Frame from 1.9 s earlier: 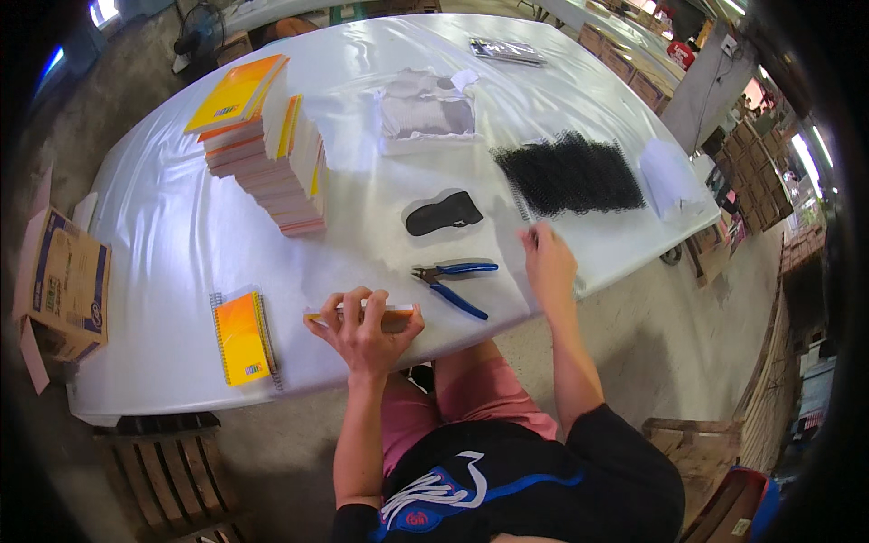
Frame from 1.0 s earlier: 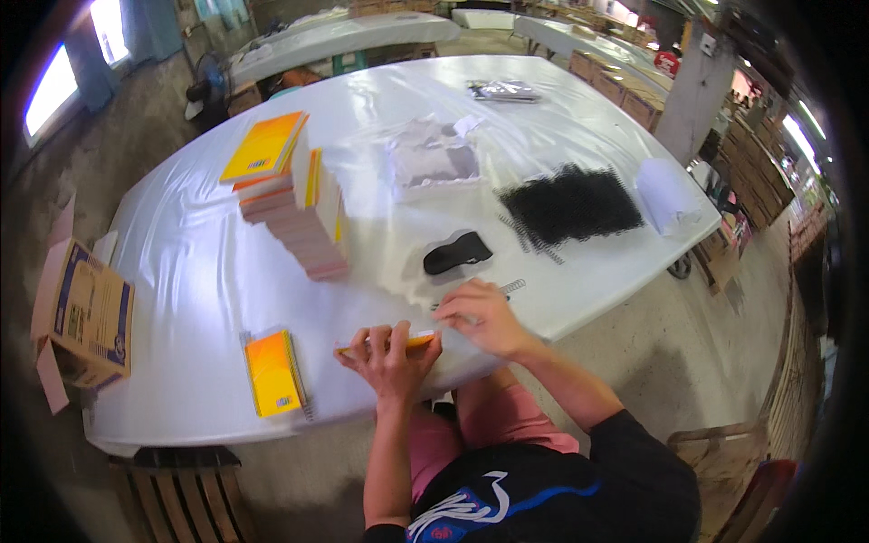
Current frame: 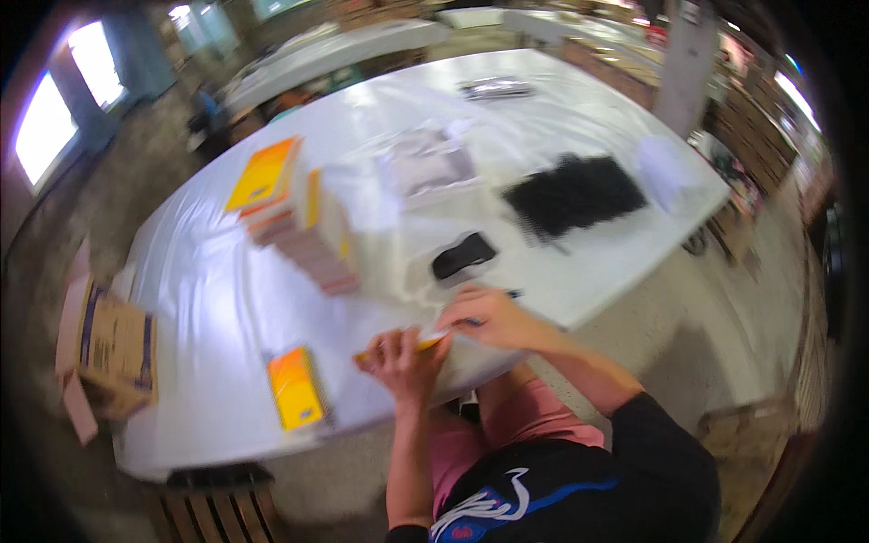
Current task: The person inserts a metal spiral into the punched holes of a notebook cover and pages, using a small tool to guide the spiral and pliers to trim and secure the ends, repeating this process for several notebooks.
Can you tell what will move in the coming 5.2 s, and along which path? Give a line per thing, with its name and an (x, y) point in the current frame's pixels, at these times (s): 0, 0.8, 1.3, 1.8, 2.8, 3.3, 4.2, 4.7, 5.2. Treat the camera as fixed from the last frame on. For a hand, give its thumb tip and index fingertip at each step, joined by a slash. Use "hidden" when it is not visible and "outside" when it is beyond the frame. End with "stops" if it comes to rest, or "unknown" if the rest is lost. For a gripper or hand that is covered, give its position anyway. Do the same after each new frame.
yellow-orange notebook: (401, 350) (403, 348) (419, 346) (416, 346) (417, 344) (419, 345) (420, 352) (390, 346) (406, 316)
black flat guiding tool: (463, 255) (463, 255) (455, 252) (473, 293) (433, 307) (421, 303) (404, 274) (467, 257) (467, 257)
blue-handled pliers: (481, 316) (481, 316) (481, 316) (481, 316) (481, 316) (481, 316) (481, 316) (474, 320) (456, 356)
black metal spiral: (482, 310) (471, 321) (497, 324) (482, 321) (478, 327) (444, 331) (420, 341) (385, 330) (417, 311)
left hand: (445, 337)/(415, 334) (450, 338)/(418, 330) (451, 341)/(406, 337) (446, 340)/(406, 341) (444, 345)/(412, 335) (442, 341)/(396, 327) (437, 345)/(370, 337) (366, 350)/(359, 351) (417, 334)/(400, 324)
right hand: (455, 328)/(443, 326) (461, 323)/(446, 310) (474, 258)/(451, 244) (464, 303)/(453, 296) (445, 307)/(431, 303) (439, 307)/(421, 298) (430, 276)/(413, 260) (480, 339)/(471, 306) (466, 384)/(443, 361)

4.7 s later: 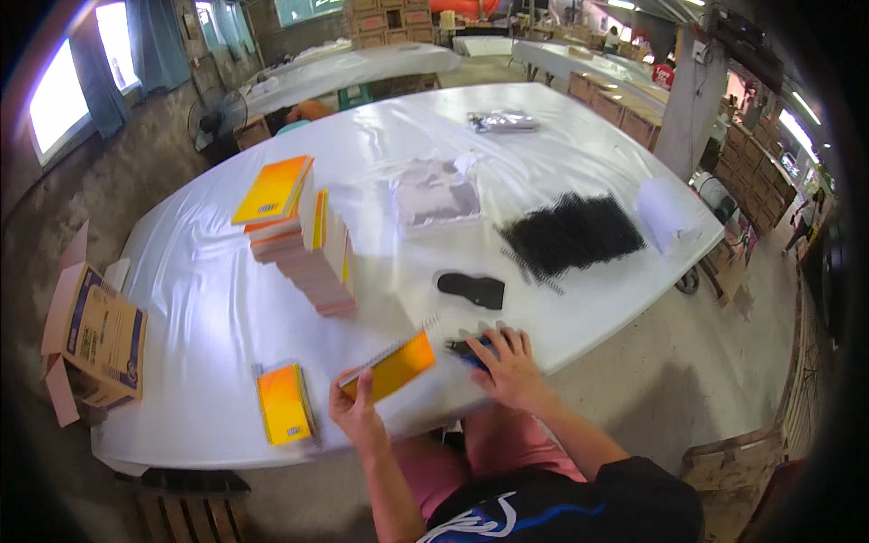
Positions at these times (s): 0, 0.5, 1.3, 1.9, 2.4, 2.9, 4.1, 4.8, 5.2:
yellow-orange notebook: (390, 369) (414, 342) (397, 343) (388, 374) (336, 409) (279, 372) (281, 403) stops
yellow-orange notebook: (272, 190) (272, 190) (272, 190) (272, 190) (272, 190) (272, 190) (272, 190) (287, 166) (346, 334)
blue-handled pliers: (472, 352) (452, 389) (462, 397) (478, 356) (498, 346) stops
black metal spiral: (387, 353) (423, 339) (417, 334) (384, 358) (314, 388) hidden (307, 402) stops
left hand: (366, 370)/(358, 370) (420, 361)/(405, 350) (424, 367)/(408, 361) (372, 378)/(334, 374) (300, 447)/(290, 437) (296, 445)/(259, 437) (292, 448)/(249, 426) (226, 449)/(198, 448) (315, 351)/(308, 322)
right hand: (477, 371)/(471, 338) (463, 413)/(445, 389) (468, 420)/(451, 391) (479, 375)/(472, 345) (369, 361)/(362, 331) (259, 411)/(247, 415) (273, 298)/(266, 272) (288, 170)/(315, 89) (387, 366)/(401, 292)

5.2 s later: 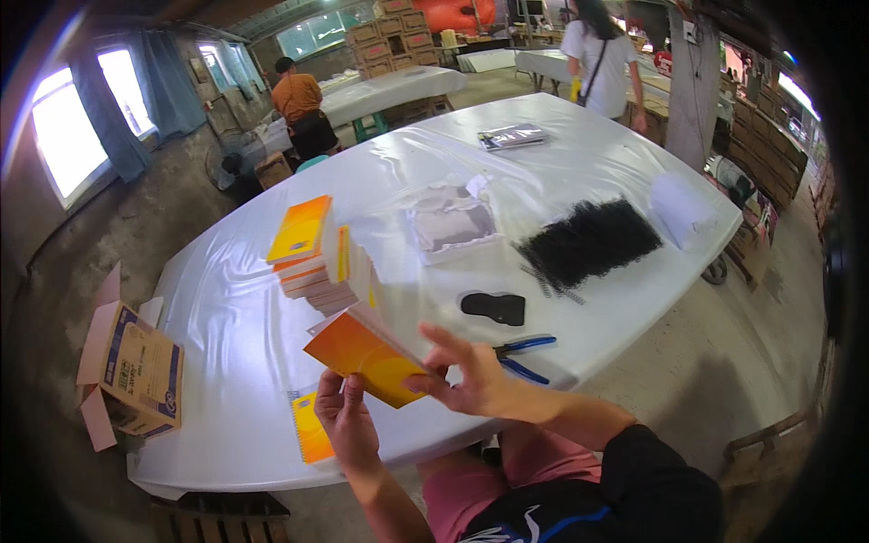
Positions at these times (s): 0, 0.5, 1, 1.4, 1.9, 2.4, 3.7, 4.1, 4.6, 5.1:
yellow-orange notebook: (369, 357) (415, 393) (422, 392) (421, 390) (427, 393) (432, 393) (443, 396) stops
black flat guiding tool: (493, 308) (493, 308) (493, 308) (493, 308) (493, 308) (493, 308) (496, 358) (454, 350) (440, 357) (416, 375)
black metal spiral: hidden hidden (539, 247) (480, 357) (480, 359) (478, 372) (495, 386) (469, 378) (462, 380) (463, 383)
left hand: (343, 375)/(336, 348) (418, 390)/(423, 377) (463, 376)/(428, 378) (458, 374)/(431, 380) (465, 372)/(431, 379) (471, 384)/(438, 378) (472, 392)/(432, 390) (464, 388)/(430, 383) (462, 384)/(403, 373) (460, 389)/(402, 375)
right hand: (408, 383)/(413, 316) (525, 268)/(524, 245) (541, 241)/(525, 230) (481, 360)/(470, 352) (473, 363)/(462, 362) (475, 372)/(464, 357) (486, 370)/(466, 370) (475, 360)/(453, 358) (460, 360)/(439, 356) (433, 369)/(413, 369)

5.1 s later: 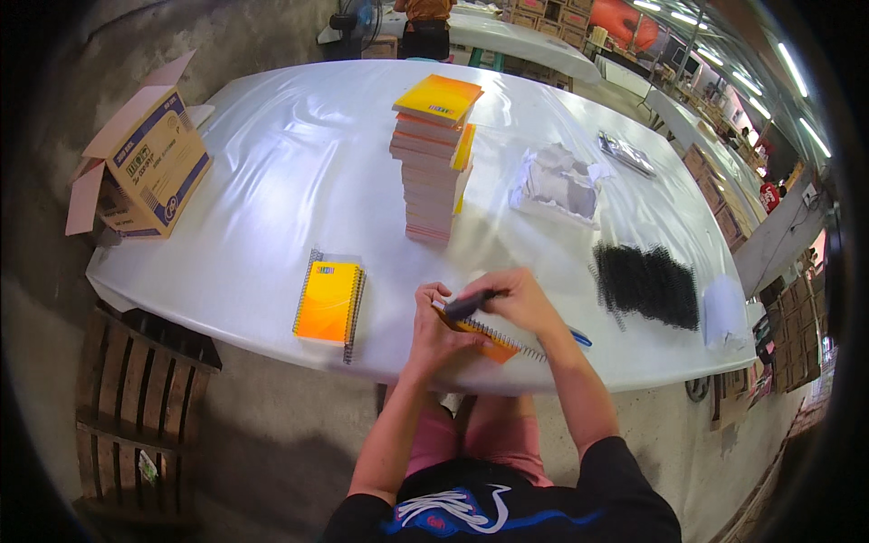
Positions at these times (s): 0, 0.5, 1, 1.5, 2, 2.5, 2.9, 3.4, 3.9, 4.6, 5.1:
yellow-orange notebook: (477, 337) (470, 337) (475, 319) (481, 308) (469, 293) (427, 305) (394, 324) (335, 297) (325, 299) stops
yellow-orange notebook: (439, 98) (439, 98) (439, 98) (439, 98) (439, 98) (439, 98) (439, 98) (439, 98) (439, 98) (476, 136) (459, 335)
black flat guiding tool: (470, 303) (478, 277) (525, 283) stops
blue-handled pliers: (573, 337) (573, 337) (559, 340) (538, 349) (510, 369) (549, 335) (559, 331) stops
black metal spiral: (496, 335) (478, 330) (485, 305) (489, 300) (492, 283) (421, 273) (384, 290) (313, 287) (302, 290) stops
left hand: (489, 340)/(441, 294) (481, 331)/(438, 298) (461, 310)/(448, 301) (479, 321)/(474, 298) (472, 329)/(473, 308) (389, 310)/(383, 297) (340, 327)/(334, 316) (304, 316)/(299, 308) (288, 322)/(283, 314) (353, 262)/(349, 237) (475, 340)/(484, 331)
right hand: (481, 306)/(463, 296) (493, 293)/(480, 277) (537, 356)/(549, 327) (505, 371)/(513, 338) (503, 372)/(487, 350) (540, 344)/(549, 322) (449, 294)/(457, 256) (351, 258)/(350, 252) (400, 166)/(423, 131) (479, 187)/(558, 103) (598, 285)/(606, 270)

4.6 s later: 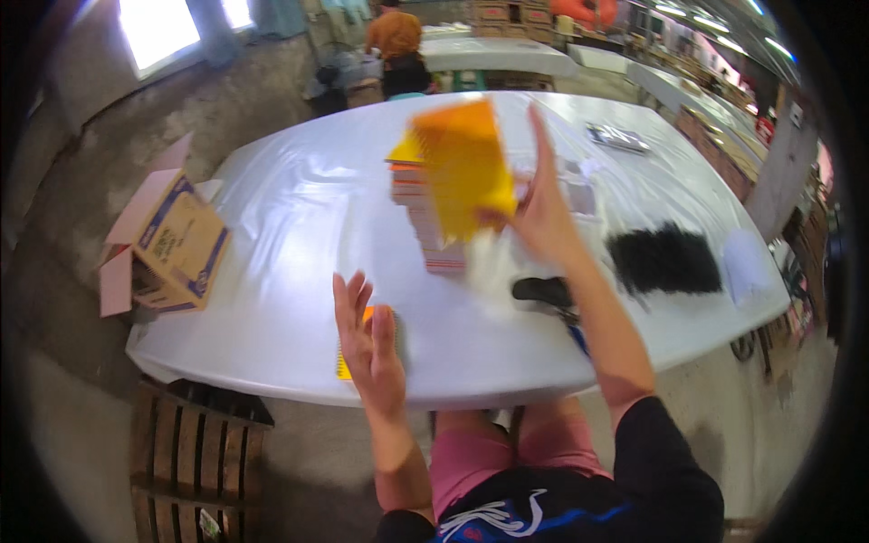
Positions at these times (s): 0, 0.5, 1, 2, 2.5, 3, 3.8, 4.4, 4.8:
yellow-orange notebook: (464, 168) (494, 351) (492, 355) (499, 348) (497, 352) (512, 354) (504, 348) (510, 353) (509, 353)
black flat guiding tool: (540, 291) (540, 291) (540, 291) (540, 291) (540, 291) (568, 296) (557, 337) (514, 314) (492, 323)
black metal spiral: hidden (628, 260) (561, 331) (579, 373) (554, 350) (569, 357) (556, 358) (531, 349) (524, 347)
left hand: (381, 304)/(373, 283) (509, 352)/(515, 343) (536, 347)/(510, 346) (537, 354)/(509, 340) (537, 356)/(504, 344) (536, 360)/(505, 346) (524, 357)/(495, 340) (522, 355)/(469, 323) (520, 357)/(469, 320)
right hand: (478, 214)/(529, 118) (619, 274)/(623, 257) (559, 335)/(546, 322) (558, 353)/(549, 341) (549, 351)/(543, 343) (569, 314)/(556, 300) (540, 333)/(528, 325) (520, 324)/(510, 319) (498, 328)/(486, 322)

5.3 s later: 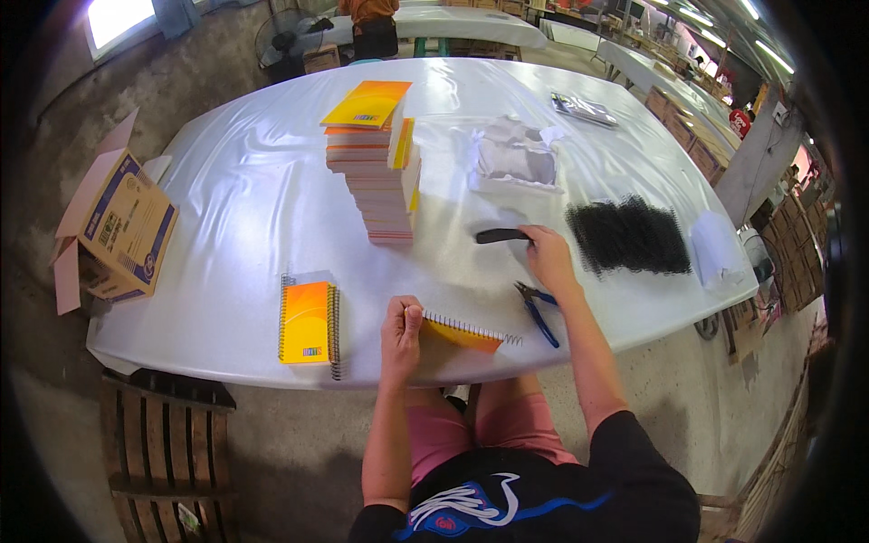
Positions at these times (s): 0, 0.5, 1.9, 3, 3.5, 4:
yellow-orange notebook: (459, 334) (459, 320) (434, 306) (303, 321) stops
yellow-orange notebook: (367, 103) (367, 103) (367, 103) (367, 103) (367, 103) (392, 103)
blue-handled pliers: (539, 308) (536, 287) (464, 356) (504, 334) stops
black metal spiral: (468, 327) (467, 299) (436, 289) (329, 327) stops
left hand: (426, 309)/(413, 307) (429, 312)/(391, 289) (407, 323)/(339, 311) (303, 365)/(273, 345) (313, 367)/(279, 341) (267, 355)/(227, 345)
right hand: (518, 249)/(515, 227) (542, 316)/(549, 286) (474, 367)/(460, 332) (316, 290)/(313, 265) (322, 286)/(314, 257) (383, 105)/(433, 60)

